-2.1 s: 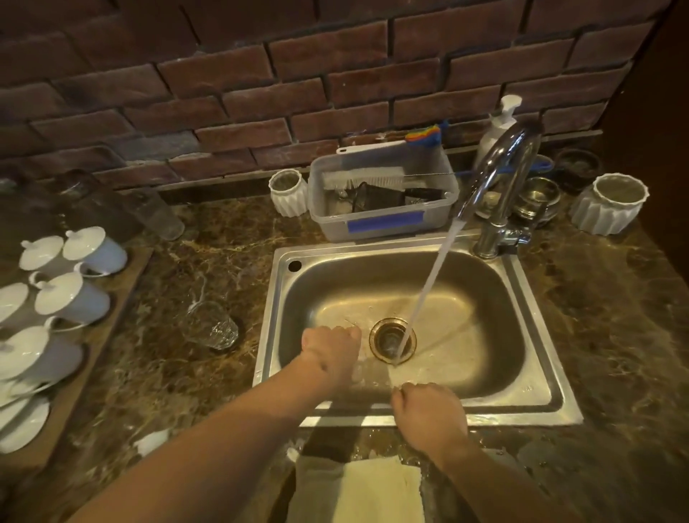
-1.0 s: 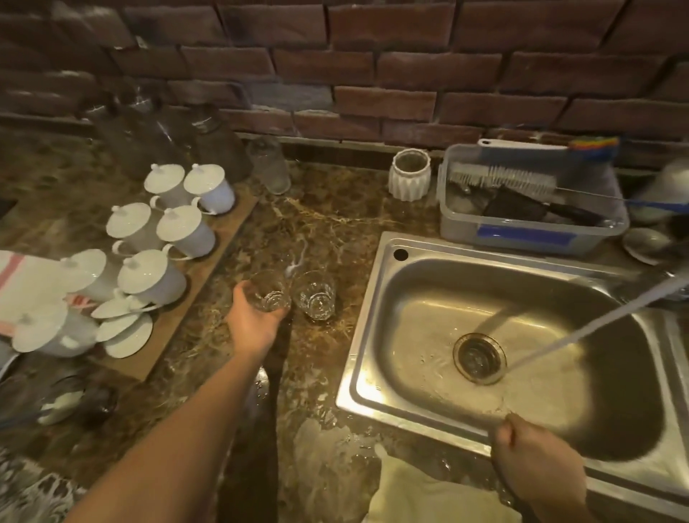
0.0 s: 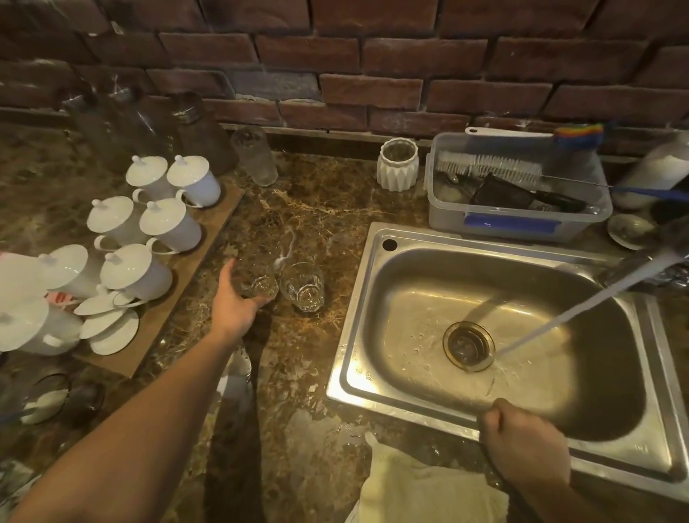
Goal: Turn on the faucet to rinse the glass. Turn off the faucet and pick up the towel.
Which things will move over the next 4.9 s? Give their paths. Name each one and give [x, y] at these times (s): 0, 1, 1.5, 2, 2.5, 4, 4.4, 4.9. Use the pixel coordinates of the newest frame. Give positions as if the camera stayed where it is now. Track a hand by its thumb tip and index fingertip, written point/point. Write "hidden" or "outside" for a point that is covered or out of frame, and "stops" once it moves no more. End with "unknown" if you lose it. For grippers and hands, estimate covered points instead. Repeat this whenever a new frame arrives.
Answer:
clear drinking glass: [304, 288] [304, 288] [304, 288] [304, 288] [301, 280] outside outside outside
pale yellow towel: [425, 491] [425, 491] [425, 491] [425, 491] [425, 491] [425, 491] [425, 491] [438, 464]
left hand: [273, 297]/[232, 261] [465, 410]/[457, 381] [462, 425]/[460, 393] [365, 353]/[337, 335] [330, 292]/[281, 269] outside/[313, 493] outside/[324, 501] outside/[338, 481]
right hand: [492, 403]/[497, 424] [664, 312]/[683, 292] outside [453, 429]/[456, 409] [457, 429]/[459, 410] [418, 515]/[440, 456] outside/[390, 493] [454, 514]/[430, 480]

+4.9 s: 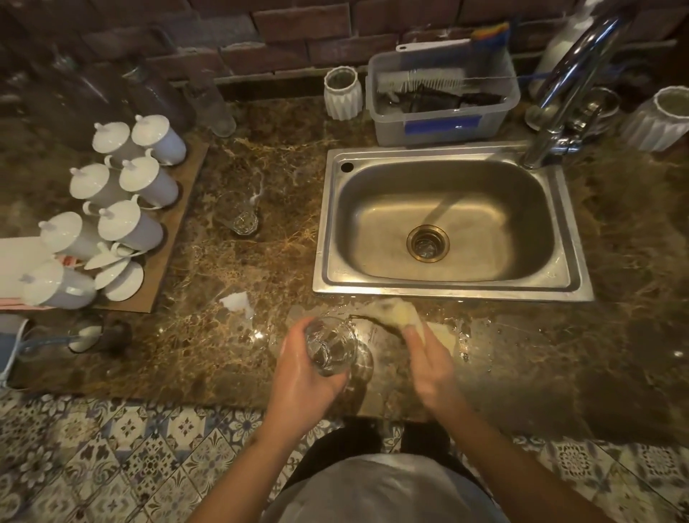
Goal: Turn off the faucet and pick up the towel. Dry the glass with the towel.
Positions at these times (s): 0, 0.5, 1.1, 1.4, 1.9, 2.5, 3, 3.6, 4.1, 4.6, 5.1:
clear drinking glass: [331, 345] [391, 314] [421, 293] [426, 295] [436, 293] [439, 270] [431, 244] [426, 240] [436, 232] [441, 233] [444, 233]
pale yellow towel: [407, 321] [414, 324] [436, 315] [454, 325] [437, 356] [456, 300] [438, 304] [429, 298] [457, 242] [466, 236] [457, 253]
left hand: [353, 371]/[323, 313] [429, 355]/[402, 272] [454, 348]/[442, 246] [465, 343]/[448, 252] [466, 347]/[453, 253] [481, 323]/[477, 236] [425, 256]/[440, 222] [422, 253]/[424, 221] [453, 247]/[438, 208] [445, 251]/[445, 208] [453, 249]/[452, 215]
right hand: [408, 323]/[394, 316] [403, 302]/[406, 270] [426, 284]/[406, 272] [415, 294]/[420, 289] [411, 307]/[404, 301] [439, 251]/[437, 250] [434, 250]/[434, 256] [436, 253]/[433, 254] [458, 254]/[450, 236] [468, 243]/[461, 232] [474, 243]/[465, 239]

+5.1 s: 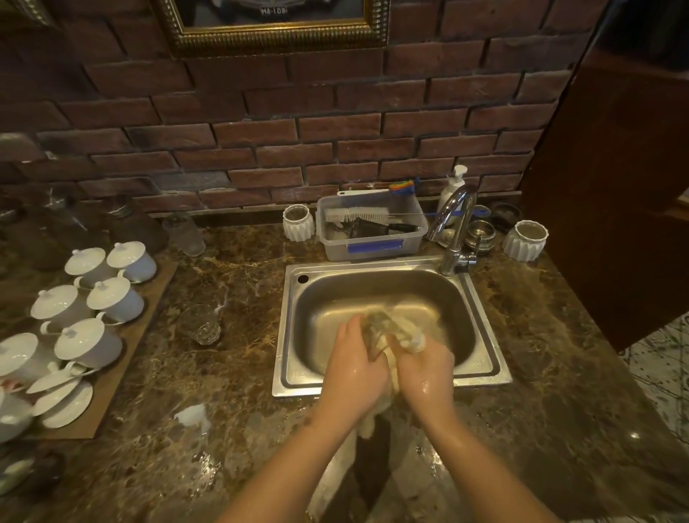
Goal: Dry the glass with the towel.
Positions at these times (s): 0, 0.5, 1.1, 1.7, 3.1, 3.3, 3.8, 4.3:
clear drinking glass: [376, 332] [376, 346] [379, 338] [375, 349] [363, 302] [357, 301] [369, 328] [360, 283]
pale yellow towel: [393, 347] [386, 348] [390, 351] [388, 343] [399, 280] [383, 312] [386, 296] [382, 285]
left hand: [382, 345]/[379, 318] [378, 344]/[374, 327] [384, 347]/[385, 327] [376, 313]/[352, 329] [361, 262]/[384, 280] [369, 277]/[354, 269] [361, 276]/[373, 296] [359, 247]/[354, 256]
right hand: [398, 339]/[390, 337] [395, 350]/[385, 319] [399, 348]/[388, 311] [381, 361]/[399, 315] [383, 284]/[389, 245] [391, 274]/[368, 292] [375, 295]/[357, 270] [403, 241]/[372, 242]

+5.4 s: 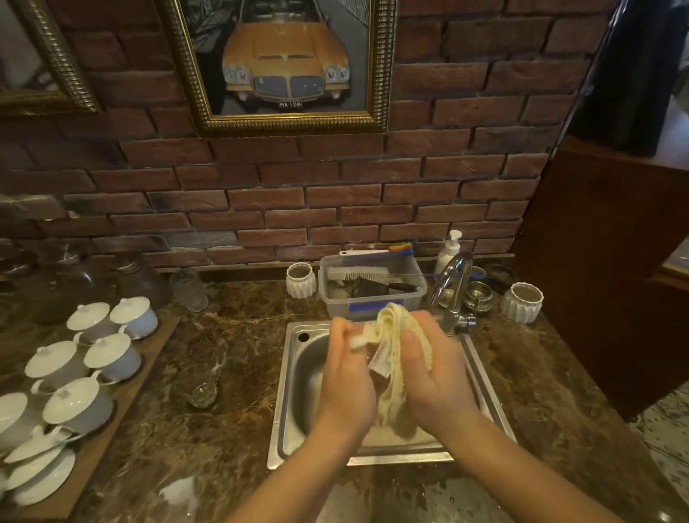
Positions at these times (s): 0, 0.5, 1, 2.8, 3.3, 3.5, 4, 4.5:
clear drinking glass: [371, 354] [364, 337] [326, 344] [383, 432] [374, 414] [371, 408] [363, 391] [358, 370]
pale yellow towel: [396, 356] [394, 387] [392, 413] hidden hidden hidden [361, 383] [394, 365]
left hand: [365, 320]/[382, 335] [412, 347]/[366, 296] [373, 368]/[324, 337] [378, 491]/[394, 416] unknown

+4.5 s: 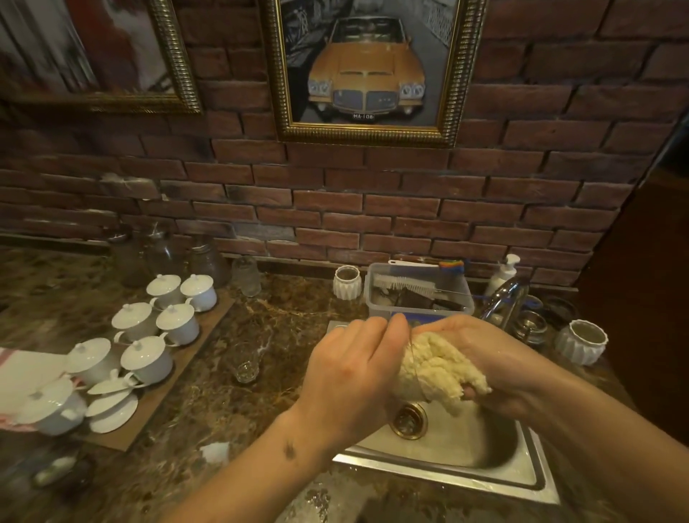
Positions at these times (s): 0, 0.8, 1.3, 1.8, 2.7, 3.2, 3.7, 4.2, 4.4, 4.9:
clear drinking glass: [243, 364] [243, 364] [243, 364] [243, 364] hidden hidden hidden [392, 462] [399, 464] [400, 446]
clear drinking glass: [401, 367] [359, 440] [283, 415] [285, 393] [288, 366] stops
pale yellow towel: [436, 369] [403, 433] [399, 496] hidden hidden hidden hidden [445, 446] [450, 462] [430, 458]
left hand: [423, 365]/[403, 315] [392, 476]/[359, 415] [310, 435]/[275, 395] unknown
right hand: [403, 349]/[399, 366] [422, 445]/[399, 413] [386, 494]/[393, 478] unknown

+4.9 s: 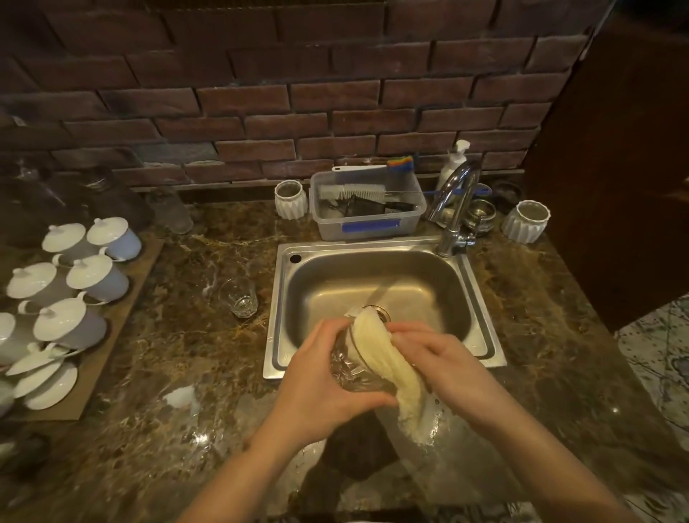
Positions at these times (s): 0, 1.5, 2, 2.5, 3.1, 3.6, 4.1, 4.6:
clear drinking glass: [357, 361] [361, 312] [353, 328] [349, 335] [358, 324] [355, 340] [358, 319] [366, 352]
pale yellow towel: [390, 364] [397, 347] [376, 358] [361, 384] [381, 332] [370, 375] [372, 355] [374, 374]
left hand: [404, 405]/[370, 327] [399, 347]/[347, 278] [363, 334]/[364, 325] [345, 349]/[337, 307] [376, 337]/[340, 291] [354, 355]/[354, 334] [359, 334]/[338, 287] [372, 359]/[363, 326]
right hand: [390, 331]/[374, 344] [369, 304]/[364, 304] [366, 317]/[371, 314] [352, 345]/[343, 349] [377, 325]/[369, 317] [375, 349]/[366, 342] [369, 326]/[360, 324] [379, 358]/[373, 347]

